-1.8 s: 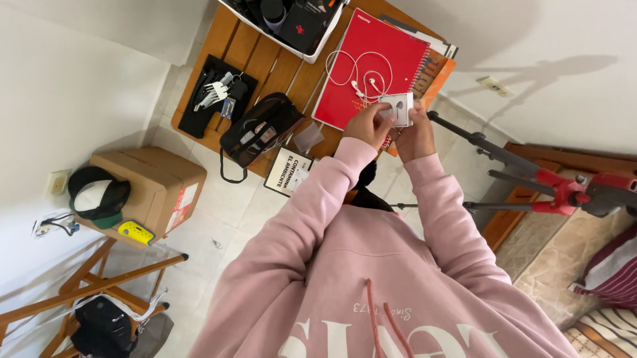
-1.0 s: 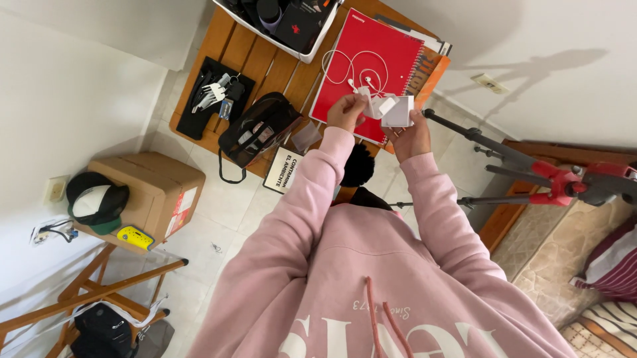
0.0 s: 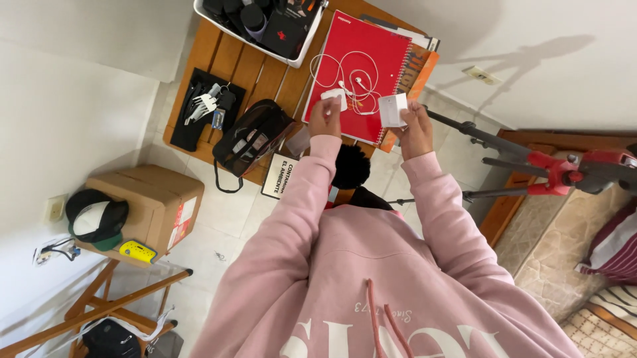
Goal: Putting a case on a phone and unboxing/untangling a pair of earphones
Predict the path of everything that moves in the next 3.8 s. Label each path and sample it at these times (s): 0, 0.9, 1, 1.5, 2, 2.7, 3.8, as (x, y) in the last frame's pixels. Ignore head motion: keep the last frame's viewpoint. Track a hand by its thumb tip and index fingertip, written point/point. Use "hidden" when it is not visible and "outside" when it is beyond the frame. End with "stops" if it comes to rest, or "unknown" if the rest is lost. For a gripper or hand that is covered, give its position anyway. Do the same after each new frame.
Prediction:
white earphone box tray: (393, 110) (394, 105) (398, 106) (411, 120) (388, 119) (291, 182) (313, 194)
black fuzzy object: (350, 166) (350, 166) (350, 166) (350, 166) (350, 166) (344, 162) (312, 66)
left hand: (335, 99)/(336, 103) (330, 91)/(345, 93) (334, 99)/(333, 98) (320, 101)/(310, 88) (372, 118)/(363, 98) (285, 181)/(282, 178) (310, 203)/(297, 199)
right hand: (405, 110)/(405, 103) (424, 95)/(394, 95) (431, 97)/(395, 99) (409, 125)/(416, 115) (395, 121)/(396, 111) (359, 164)/(358, 143) (329, 64)/(329, 59)

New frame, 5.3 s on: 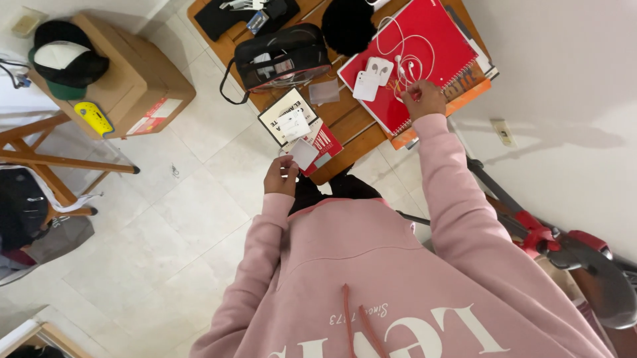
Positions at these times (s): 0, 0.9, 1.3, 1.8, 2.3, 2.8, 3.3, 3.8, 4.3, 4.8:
white wired earphones: (407, 68) (442, 100) (288, 357) outside (196, 318) outside (175, 346) (186, 323) (186, 314) (190, 327)
left hand: (295, 167)/(292, 159) (298, 203)/(299, 195) (258, 311)/(259, 295) (178, 332)/(176, 329) outside (164, 353)/(166, 350) outside outside outside outside
right hand: (403, 97)/(410, 95) (498, 87)/(501, 84) outside/(335, 353) outside/(207, 352) (251, 267)/(258, 268) (220, 332)/(207, 305) (195, 305)/(204, 309) (233, 251)/(240, 257) (255, 206)/(261, 213) (239, 270)/(230, 254)

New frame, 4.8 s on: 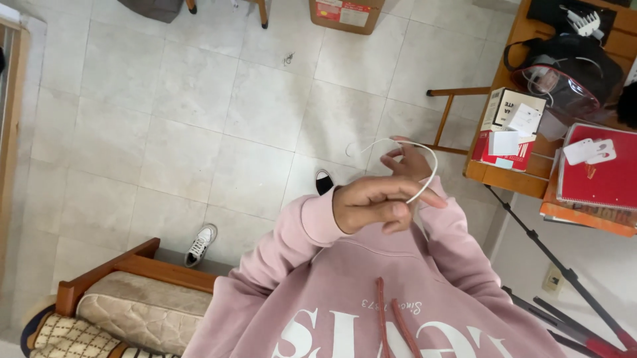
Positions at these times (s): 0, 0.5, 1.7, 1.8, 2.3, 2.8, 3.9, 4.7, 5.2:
white wired earphones: (408, 149) (329, 172) (333, 129) (350, 124) (383, 167) (380, 139) (413, 162) (440, 178) (468, 173)
left hand: (400, 206)/(432, 197) (323, 91)/(311, 55) (353, 144)/(377, 122) (376, 139)/(388, 123) (369, 169)/(383, 186) (385, 141)/(387, 151) (413, 150)/(431, 138) (449, 163)/(436, 186) (481, 153)/(458, 177)
right hand: (382, 162)/(387, 145) (395, 210)/(385, 211) (367, 162)/(362, 166) (355, 176)/(354, 182) (418, 133)/(407, 141) (394, 161)/(391, 169) (406, 173)/(398, 179) (444, 174)/(449, 168) (473, 168)/(478, 156)

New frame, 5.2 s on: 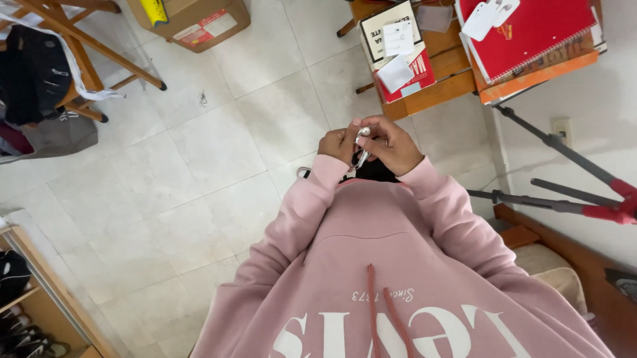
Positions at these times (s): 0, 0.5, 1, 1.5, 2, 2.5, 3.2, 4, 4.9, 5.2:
white wired earphones: (361, 146) (402, 125) (403, 86) (392, 74) (389, 77) (387, 79) (390, 77) (402, 56) (401, 49) (397, 50)
white earphone box tray: (395, 74) (395, 74) (399, 74) (392, 76) (390, 79) (387, 84) (389, 81) (400, 58) (397, 51) (393, 51)
left hand: (360, 121)/(359, 152) (400, 90)/(392, 109) (389, 82)/(388, 79) (382, 80)/(378, 74) (377, 77)/(370, 75) (380, 79)/(372, 78) (381, 76)/(372, 76) (396, 60)/(386, 58) (386, 46)/(380, 46) (383, 44)/(378, 45)
right hand: (360, 142)/(361, 125) (400, 111)/(400, 106) (413, 78)/(417, 72) (402, 73)/(406, 66) (397, 72)/(398, 69) (395, 82)/(396, 77) (395, 80)/(397, 77) (415, 50)/(416, 49) (415, 46)/(422, 44) (407, 54)/(415, 43)

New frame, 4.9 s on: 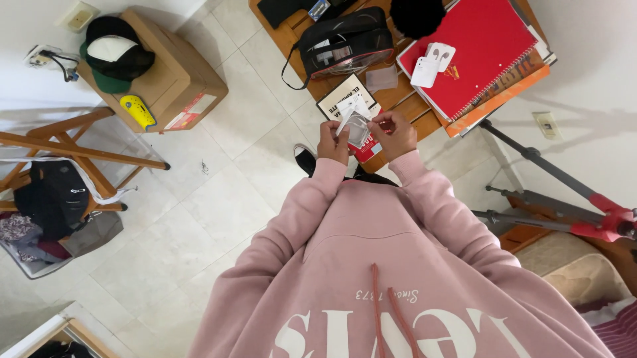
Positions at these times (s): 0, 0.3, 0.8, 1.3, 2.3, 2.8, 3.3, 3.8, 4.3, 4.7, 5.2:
white wired earphones: (357, 126) (354, 128) (354, 130) (354, 134) (358, 134) (358, 135) (352, 138) (350, 140) (321, 141) (318, 142) (319, 132)
white earphone box tray: (354, 128) (351, 129) (351, 132) (353, 135) (357, 135) (357, 136) (351, 139) (350, 141) (320, 141) (317, 143) (318, 132)
white printed earphone box cover: (351, 106) (351, 106) (351, 106) (351, 106) (351, 106) (351, 106) (351, 106) (351, 106) (350, 111) (354, 117) (356, 141)
left hand: (343, 127)/(339, 126) (340, 126)/(337, 126) (340, 130)/(336, 129) (353, 128)/(340, 125) (352, 125)/(348, 123) (357, 127)/(351, 123) (347, 127)/(345, 124) (345, 130)/(344, 123) (314, 137)/(311, 129) (315, 135)/(309, 129) (320, 126)/(310, 118)
right hand: (368, 124)/(374, 119) (363, 132)/(368, 117) (359, 140)/(369, 121) (361, 143)/(363, 123) (361, 136)/(364, 121) (367, 135)/(365, 123) (364, 134)/(359, 126) (360, 131)/(359, 128) (343, 127)/(356, 92) (347, 134)/(356, 97) (357, 159)/(353, 121)

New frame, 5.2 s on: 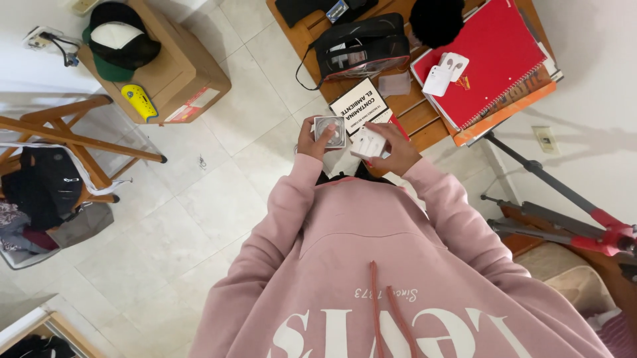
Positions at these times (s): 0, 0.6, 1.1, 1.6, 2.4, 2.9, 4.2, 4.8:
white wired earphones: (330, 132) (342, 123) (351, 123) (351, 119) (361, 113) (369, 115) hidden hidden
white earphone box tray: (329, 132) (340, 124) (350, 124) (350, 120) (360, 114) (369, 116) hidden hidden
white printed earphone box cover: (367, 143) (357, 158) (358, 152) (356, 149) (367, 140) (372, 135) (375, 136) (416, 126)
left hand: (333, 126)/(322, 117) (330, 113)/(325, 99) (334, 116)/(335, 105) (334, 114)/(330, 105) (352, 120)/(346, 102) (368, 158)/(351, 106) (352, 155)/(349, 122) (345, 146)/(347, 137)
right hand: (368, 161)/(367, 123) (360, 159)/(362, 127) (363, 150)/(375, 115) (361, 147)/(374, 113) (373, 136)/(385, 105) (378, 130)/(389, 99) (385, 129)/(393, 122) (428, 129)/(434, 128)

